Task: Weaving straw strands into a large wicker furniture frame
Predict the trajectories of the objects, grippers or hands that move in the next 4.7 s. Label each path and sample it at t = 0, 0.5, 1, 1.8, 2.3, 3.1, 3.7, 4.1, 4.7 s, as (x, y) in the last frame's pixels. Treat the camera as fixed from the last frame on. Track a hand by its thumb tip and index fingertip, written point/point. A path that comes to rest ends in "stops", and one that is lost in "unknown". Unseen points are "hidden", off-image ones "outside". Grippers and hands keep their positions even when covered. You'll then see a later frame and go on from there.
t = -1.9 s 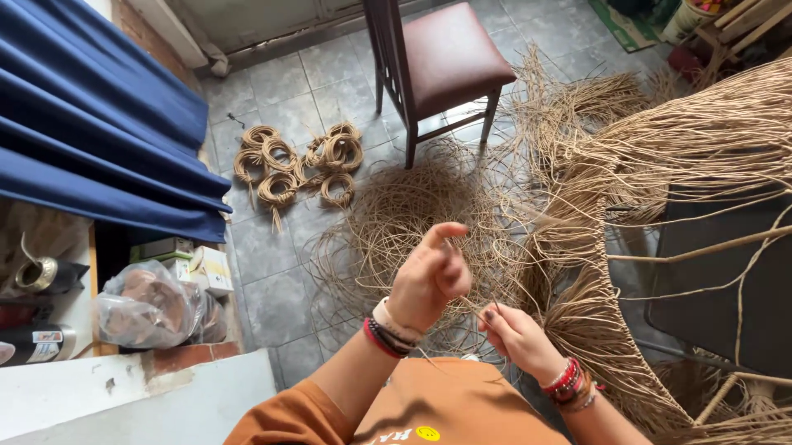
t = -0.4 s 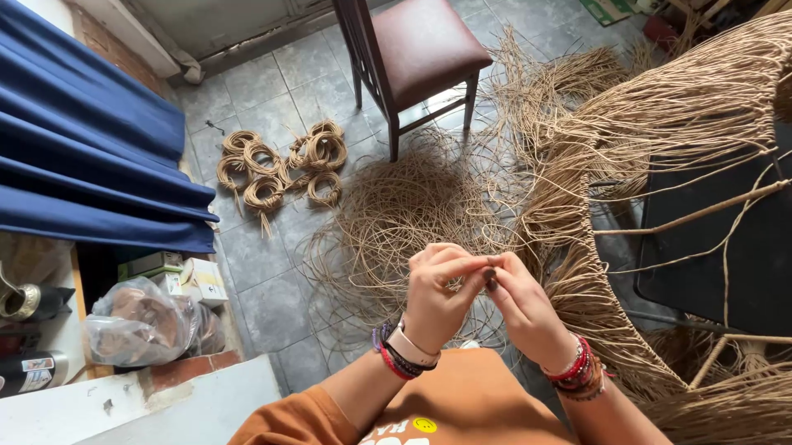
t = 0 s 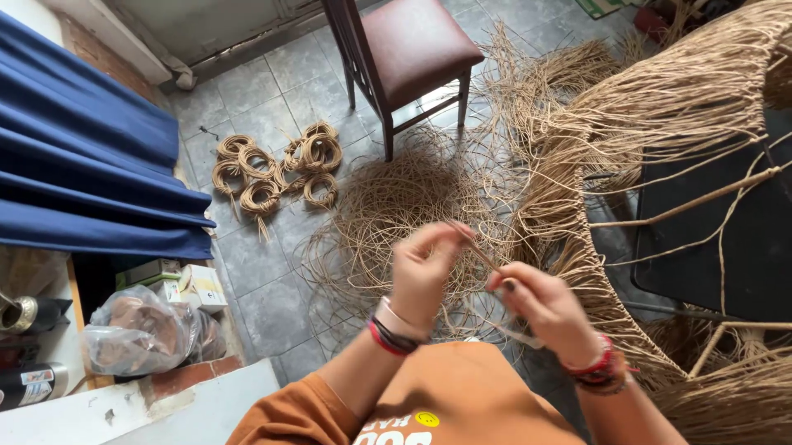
long tan straw strand: (483, 257) (520, 302) (535, 291) (620, 365) (680, 305) (711, 177) (705, 165) (711, 167) (757, 146)
left hand: (459, 233)/(473, 235) (495, 281)/(471, 205) (419, 227)/(415, 232) (615, 366)/(678, 325) (653, 323)/(705, 256) (646, 135)/(649, 139) (655, 110)/(658, 114) (644, 132)/(651, 136) (708, 179)/(743, 157)
right hand: (507, 284)/(491, 287) (552, 319)/(545, 326) (648, 384)/(632, 392) (615, 355)/(607, 357) (706, 321)/(691, 324) (777, 230)/(760, 237) (754, 237)/(745, 242) (788, 208)/(778, 211) (784, 147)/(782, 151)

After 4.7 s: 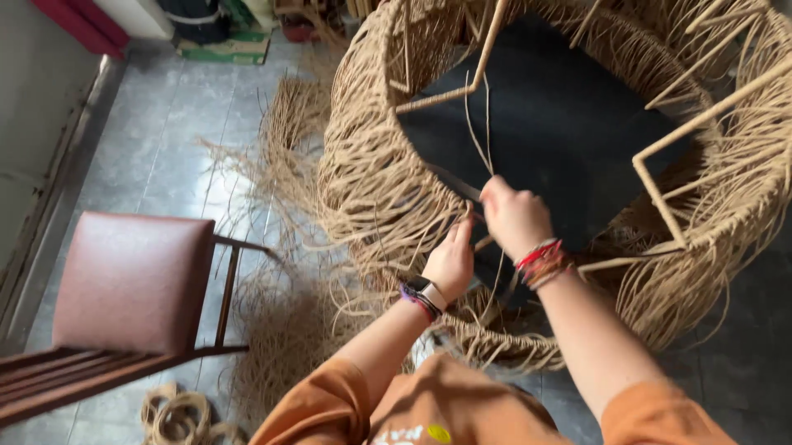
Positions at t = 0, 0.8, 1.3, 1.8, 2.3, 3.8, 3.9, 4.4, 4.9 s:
long tan straw strand: (470, 204) (470, 238) (469, 243) (465, 252) (465, 245) (462, 248) (460, 248) (456, 254) (452, 246)
left hand: (470, 251)/(471, 217) (476, 242)/(475, 244) (471, 290)/(472, 279) (482, 309)/(482, 312) (469, 294)/(476, 309) (462, 290)/(470, 317) (465, 306)/(469, 316) (450, 320)/(452, 318) (438, 280)/(443, 287)
right hand: (488, 200)/(489, 200) (475, 278)/(478, 275) (487, 264)/(478, 279) (472, 262)/(464, 259) (465, 259)/(454, 251) (465, 265)/(447, 253) (463, 263)/(445, 250) (457, 267)/(443, 248) (447, 266)/(440, 246)

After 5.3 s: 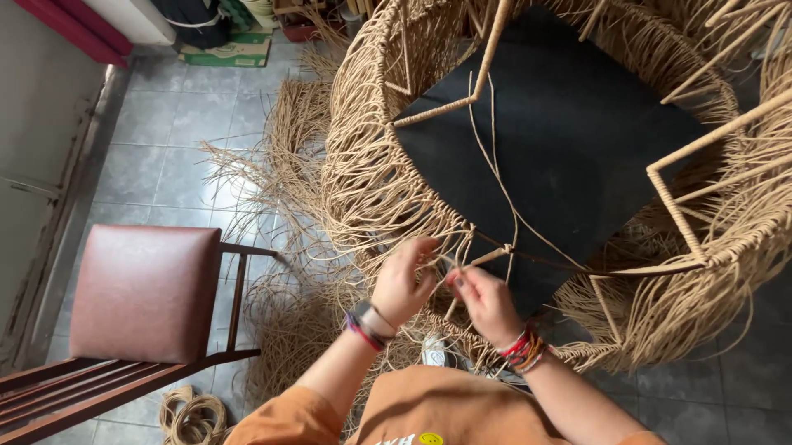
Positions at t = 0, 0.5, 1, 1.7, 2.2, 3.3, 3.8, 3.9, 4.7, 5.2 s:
long tan straw strand: (448, 262) (471, 254) (480, 257) (464, 270) (381, 272) hidden hidden hidden hidden hidden
left hand: (433, 274)/(442, 241) (448, 206)/(446, 225) (439, 146)/(438, 168) (450, 300)/(461, 327) (296, 291)/(321, 304) outside outside outside outside outside
right hand: (454, 277)/(442, 282) (485, 284)/(479, 272) (487, 294)/(476, 302) (492, 247)/(496, 228) (465, 231)/(465, 223) outside outside outside outside outside

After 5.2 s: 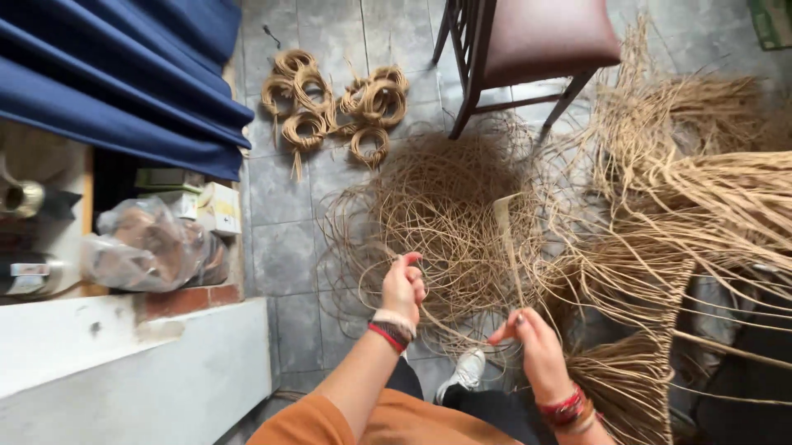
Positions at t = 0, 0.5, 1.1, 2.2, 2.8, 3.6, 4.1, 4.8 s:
long tan straw strand: (476, 339) (497, 271) (572, 360) (574, 339) (566, 396) (548, 398) (549, 343) (558, 327)
left hand: (400, 257)/(420, 257) (503, 350)/(519, 361) (565, 420)/(564, 425) (560, 434)/(555, 428) (524, 316)/(556, 330) (489, 277)/(522, 310) (544, 324)/(566, 297) (510, 372)/(546, 336)
right hand: (519, 316)/(505, 328) (518, 295)/(500, 303) (541, 305)/(542, 314) (567, 308)/(549, 317) (625, 386)/(605, 396) (616, 399)/(591, 403) (575, 397)/(560, 421) (563, 365)/(531, 372)

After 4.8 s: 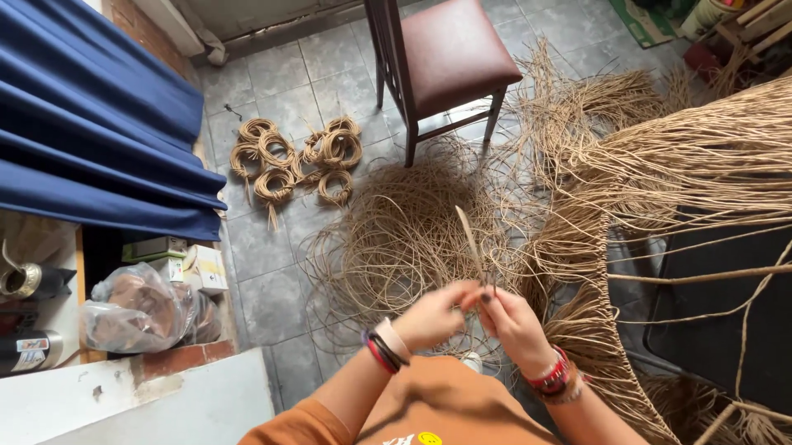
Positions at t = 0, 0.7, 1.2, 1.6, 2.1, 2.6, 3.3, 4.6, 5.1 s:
long tan straw strand: (480, 272) (471, 269) (521, 270) (514, 287) (522, 306) (525, 317) (553, 384) (704, 321) (730, 287)
left hand: (456, 319)/(480, 286) (464, 290)/(482, 252) (499, 327)/(508, 336) (478, 250)/(501, 263) (523, 300)/(550, 299) (534, 316)/(554, 322) (556, 392)/(589, 338) (574, 252)/(589, 251) (649, 241)/(662, 239)
right hand: (484, 294)/(464, 308) (489, 297)/(481, 318) (520, 245)/(487, 241) (509, 302)/(488, 324) (516, 323)/(509, 363) (513, 337)/(505, 353) (548, 374)/(552, 385) outside outside/(789, 357)

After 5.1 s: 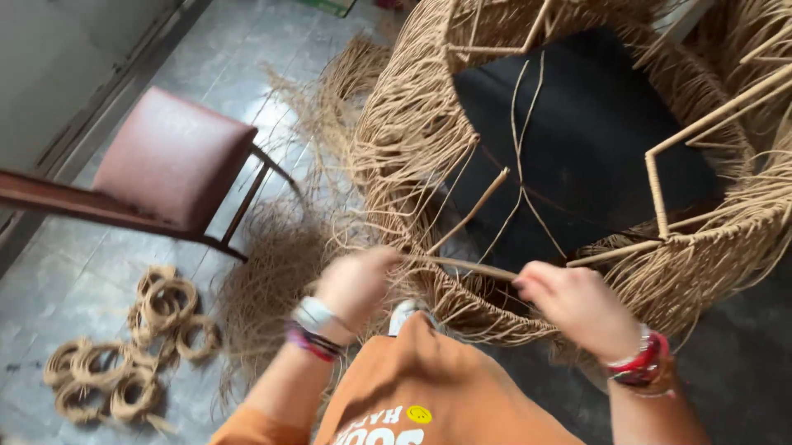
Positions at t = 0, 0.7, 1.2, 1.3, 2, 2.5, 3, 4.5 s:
long tan straw strand: (458, 263) (452, 224) (461, 211) (461, 208) (483, 155) (475, 182) (492, 176) (468, 195)
left hand: (390, 266)/(399, 253) (441, 232)/(467, 189) (429, 196)/(432, 199) (429, 189)/(435, 193) (480, 187)/(482, 161) (459, 214)/(458, 215) (486, 167)/(487, 162) (450, 263)/(449, 259)
right hand: (519, 281)/(522, 292) (477, 233)/(475, 241) (497, 229)/(493, 242) (499, 233)/(494, 244) (493, 153)/(495, 158) (464, 204)/(463, 183) (492, 196)/(491, 190) (469, 187)/(458, 175)

